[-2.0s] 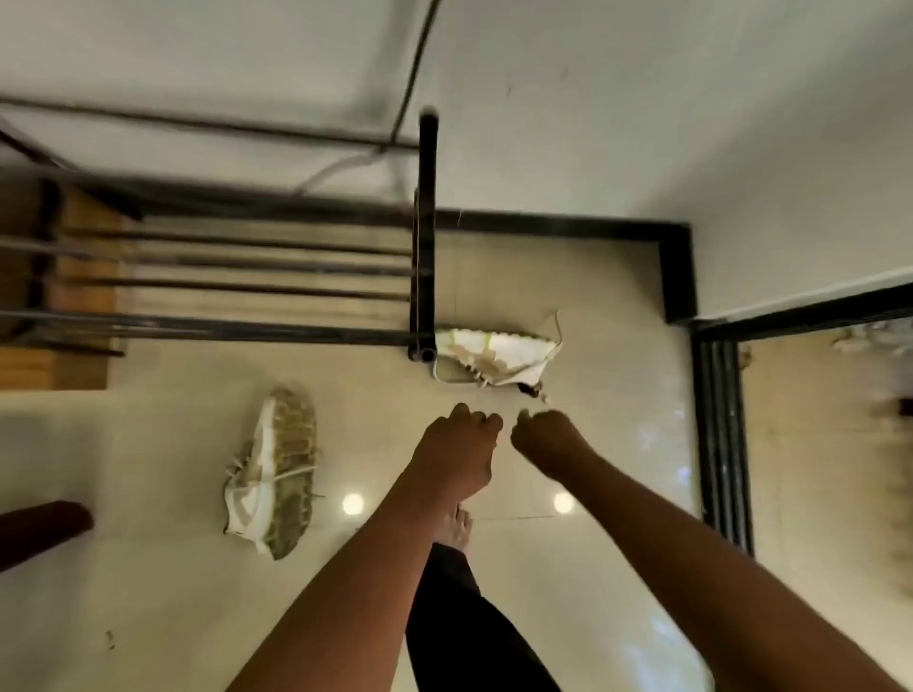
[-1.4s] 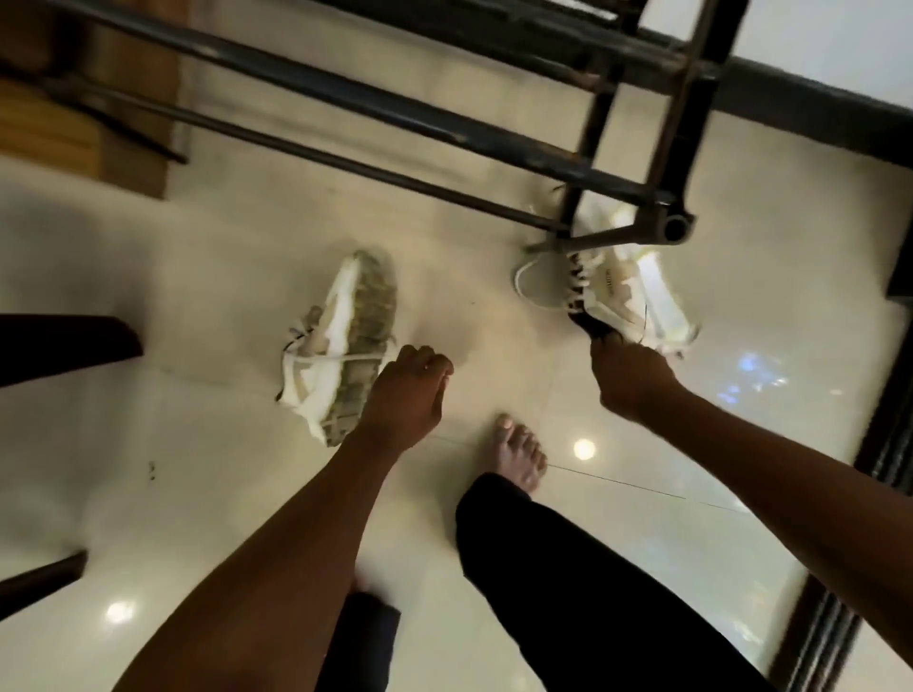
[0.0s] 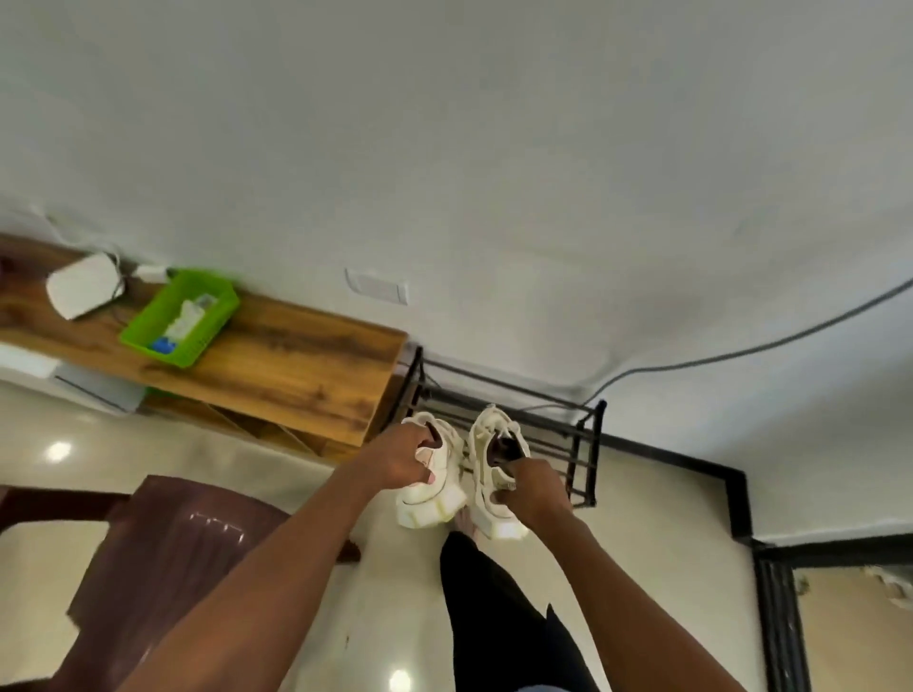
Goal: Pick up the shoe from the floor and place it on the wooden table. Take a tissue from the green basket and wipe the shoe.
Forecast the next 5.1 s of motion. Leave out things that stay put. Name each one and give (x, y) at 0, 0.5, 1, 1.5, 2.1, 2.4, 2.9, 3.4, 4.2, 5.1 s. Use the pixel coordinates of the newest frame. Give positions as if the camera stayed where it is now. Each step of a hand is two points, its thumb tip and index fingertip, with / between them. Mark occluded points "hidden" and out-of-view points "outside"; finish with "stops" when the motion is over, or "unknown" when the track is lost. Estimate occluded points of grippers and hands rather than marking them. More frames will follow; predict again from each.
white and beige sneaker: (432, 471) (349, 347) (278, 319) (267, 333) (268, 342) (264, 343) stops
white and beige sneaker: (498, 471) (413, 351) (333, 321) (306, 340) (311, 358) (331, 345) stops
white tissue: hidden hidden hidden hidden hidden hidden (181, 307) (167, 305) (265, 330) (261, 347)
left hand: (432, 480)/(434, 443) (350, 339)/(351, 318) (265, 312)/(279, 305) (245, 351)/(255, 345) (249, 362)/(255, 357) (190, 320)/(194, 322) (180, 314)/(172, 318) (160, 286)/(166, 310) (179, 300)/(179, 300) (243, 355)/(245, 355)
right hand: (490, 499)/(502, 471) (401, 356)/(411, 340) (313, 321)/(323, 317) (270, 364)/(281, 375) (271, 366)/(290, 375) (202, 327)/(204, 326) (185, 310)/(187, 304) (162, 311)/(177, 312) (268, 329)/(268, 329) (250, 368)/(251, 348)

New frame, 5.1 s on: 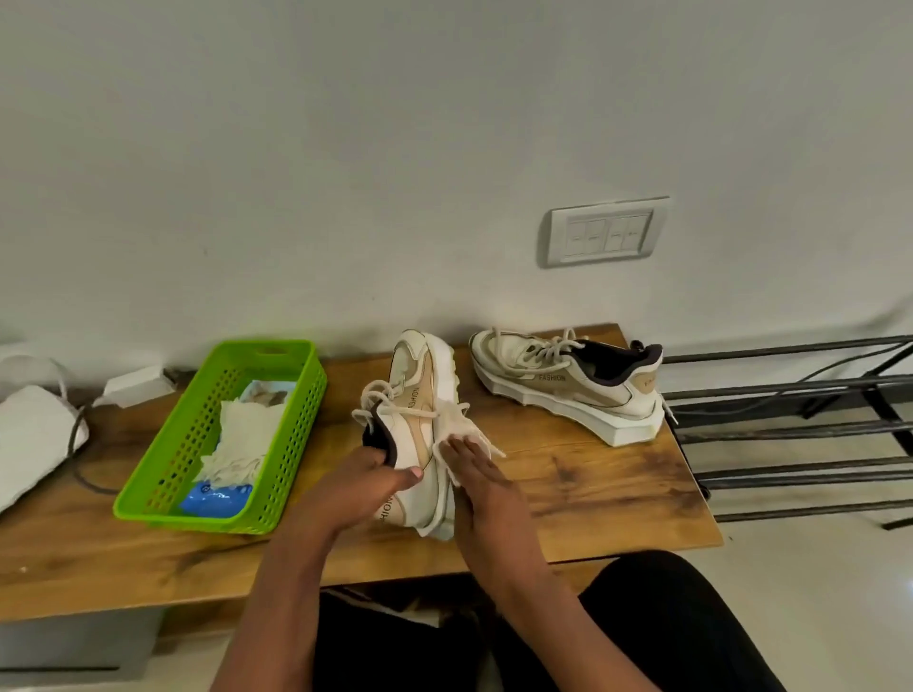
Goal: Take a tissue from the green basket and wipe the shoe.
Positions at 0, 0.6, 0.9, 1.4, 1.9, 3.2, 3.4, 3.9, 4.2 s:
white and beige sneaker: (417, 428) (434, 439) (444, 438) (432, 433) (441, 438) (430, 433) (413, 424) (425, 424) (427, 425)
white tissue: (459, 431) (460, 471) (496, 442) (470, 457) (474, 480) (470, 458) (467, 510) (483, 484) (480, 463)
left hand: (426, 463)/(420, 465) (443, 440)/(413, 476) (455, 434)/(427, 475) (428, 423)/(408, 469) (451, 433)/(429, 475) (441, 426)/(424, 471) (448, 415)/(426, 456) (470, 464)/(449, 456) (462, 457)/(453, 448)
right hand: (457, 485)/(438, 442) (453, 463)/(454, 444) (510, 418)/(509, 408) (458, 476)/(447, 457) (472, 483)/(465, 474) (473, 472)/(465, 463) (470, 491)/(467, 480) (475, 482)/(476, 458) (478, 456)/(475, 444)

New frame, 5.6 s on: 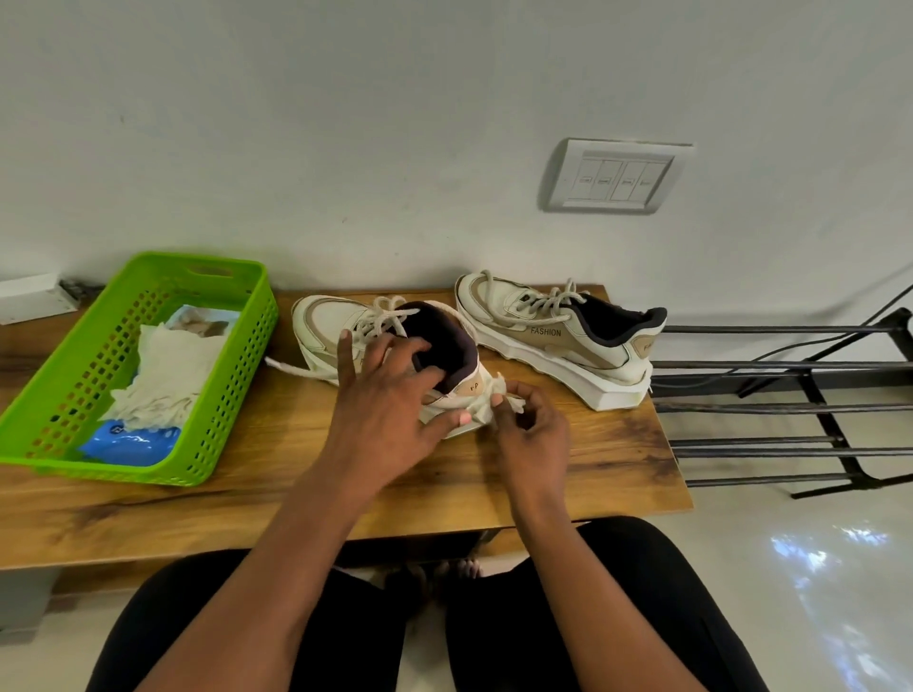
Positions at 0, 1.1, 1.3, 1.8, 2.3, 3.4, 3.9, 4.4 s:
white and beige sneaker: (392, 357) (379, 398) (371, 395) (365, 394) (366, 414) (401, 407) (412, 410) (413, 410)
white tissue: (501, 398) (507, 422) (494, 421) (486, 431) (497, 421) (475, 418) (511, 391) (509, 394)
left hand: (471, 410)/(439, 379) (489, 397)/(468, 396) (487, 386)/(469, 387) (476, 409)/(452, 404) (473, 397)/(453, 401) (460, 387)/(436, 368) (455, 380)/(426, 382) (451, 376)/(430, 376)
right hand: (501, 393)/(499, 382) (509, 417)/(502, 405) (503, 414)/(501, 409) (480, 426)/(479, 417) (495, 413)/(490, 412) (463, 419)/(464, 405) (504, 383)/(505, 376) (503, 401)/(494, 389)

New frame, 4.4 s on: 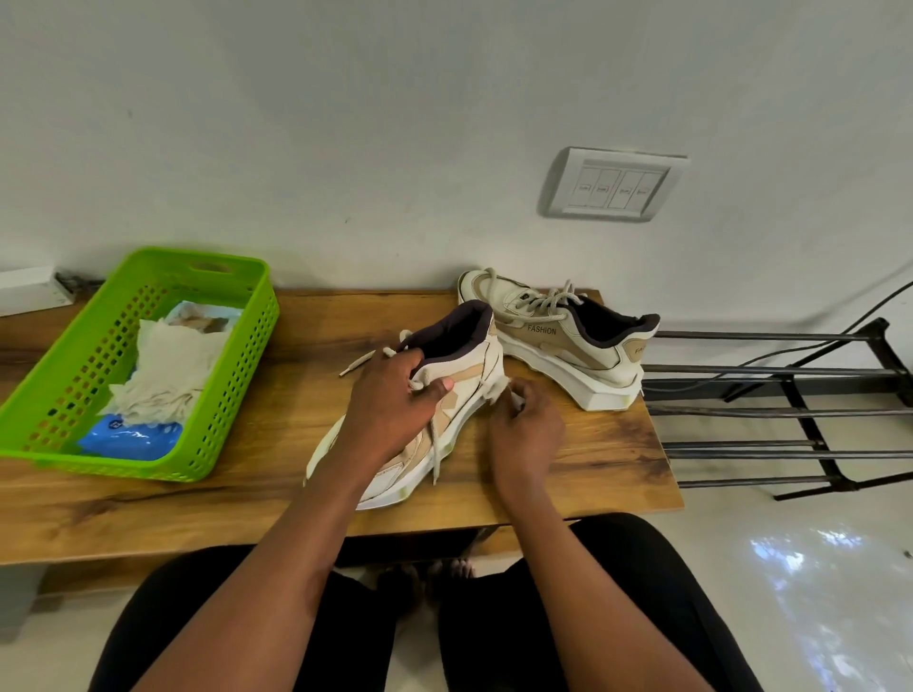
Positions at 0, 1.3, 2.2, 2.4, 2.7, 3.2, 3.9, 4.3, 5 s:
white and beige sneaker: (414, 410) (420, 395) (414, 394) (407, 390) (407, 386) (399, 379) (410, 383) (405, 379) (410, 394)
white tissue: (506, 395) (456, 460) (471, 407) (468, 442) (469, 430) (471, 438) (489, 453) (492, 449) (494, 435)
left hand: (452, 377)/(431, 376) (437, 368)/(416, 363) (420, 365)/(405, 360) (411, 363)/(397, 358) (409, 362)/(392, 356) (405, 360)/(387, 355) (418, 390)/(385, 341) (424, 382)/(381, 368) (454, 425)/(422, 404)
right hand: (501, 402)/(493, 390) (451, 460)/(442, 451) (467, 406)/(455, 395) (458, 445)/(450, 438) (461, 428)/(455, 420) (465, 433)/(456, 429) (481, 445)/(477, 444) (483, 451)/(483, 443) (481, 429)/(474, 421)

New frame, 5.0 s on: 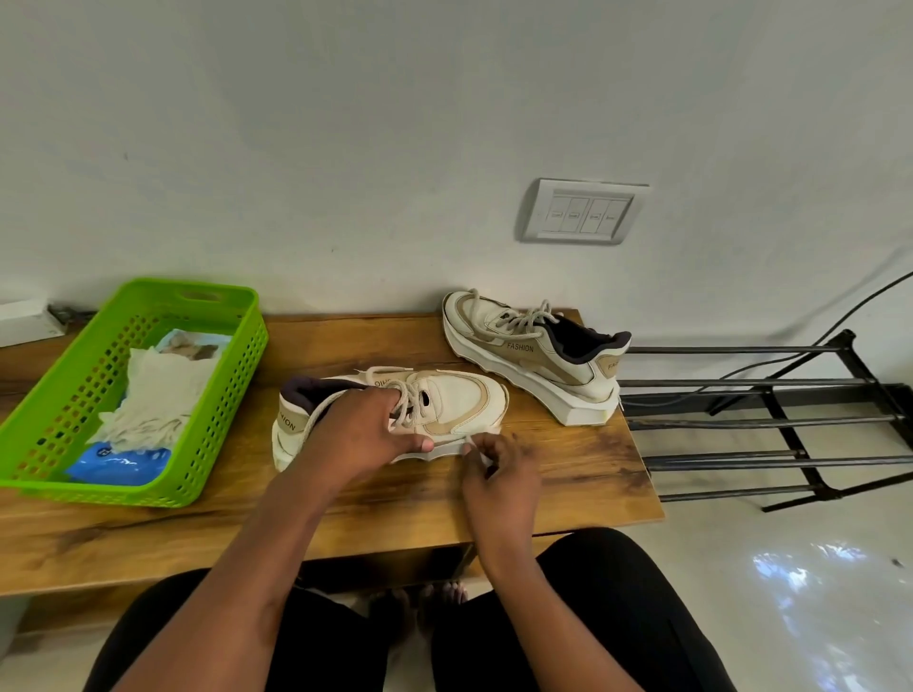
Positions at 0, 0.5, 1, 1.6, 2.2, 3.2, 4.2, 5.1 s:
white and beige sneaker: (395, 414) (398, 418) (400, 430) (407, 414) (412, 428) (402, 420) (409, 425) (409, 427)
white tissue: (478, 451) (431, 467) (460, 447) (474, 419) (457, 407) (403, 485) (452, 417) (434, 439)
left hand: (438, 443)/(408, 422) (447, 434)/(418, 424) (364, 341)/(356, 340) (442, 436)/(401, 438) (434, 389)/(436, 402) (416, 386)/(424, 392) (425, 421)/(407, 427) (415, 402)/(402, 433)
right hand: (465, 446)/(458, 439) (436, 468)/(424, 455) (476, 440)/(479, 439) (489, 406)/(486, 402) (459, 419)/(444, 402) (410, 477)/(397, 464) (450, 415)/(446, 407) (432, 443)/(426, 436)

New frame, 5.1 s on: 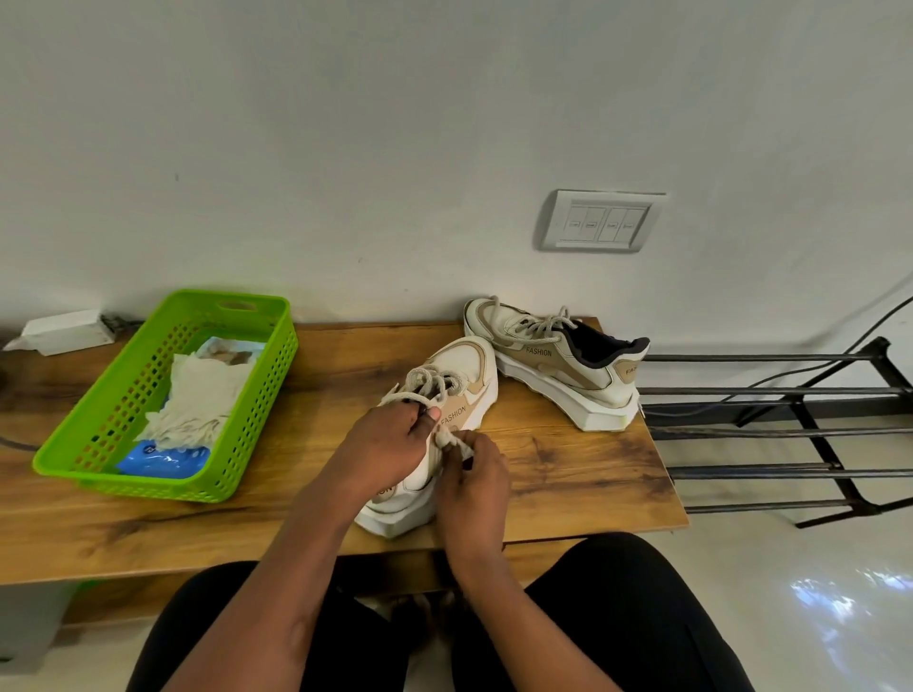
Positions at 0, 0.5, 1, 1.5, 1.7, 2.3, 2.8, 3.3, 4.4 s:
white and beige sneaker: (431, 428) (419, 432) (427, 425) (413, 416) (408, 406) (411, 416) (411, 420) (420, 415) (406, 429)
white tissue: (455, 441) (462, 423) (468, 469) (449, 496) (452, 476) (466, 450) (475, 469) (480, 459) (540, 437)
left hand: (437, 404)/(424, 434) (439, 417)/(421, 452) (455, 451)/(432, 445) (442, 421)/(436, 444) (438, 411)/(435, 445) (444, 422)/(445, 444) (451, 455)/(441, 463) (456, 423)/(464, 462) (494, 457)/(479, 420)
right hand: (453, 445)/(448, 438) (456, 427)/(451, 416) (461, 464)/(460, 453) (437, 491)/(425, 477) (446, 475)/(439, 463) (466, 452)/(457, 442) (470, 468)/(463, 466) (461, 467)/(450, 466) (535, 433)/(536, 430)

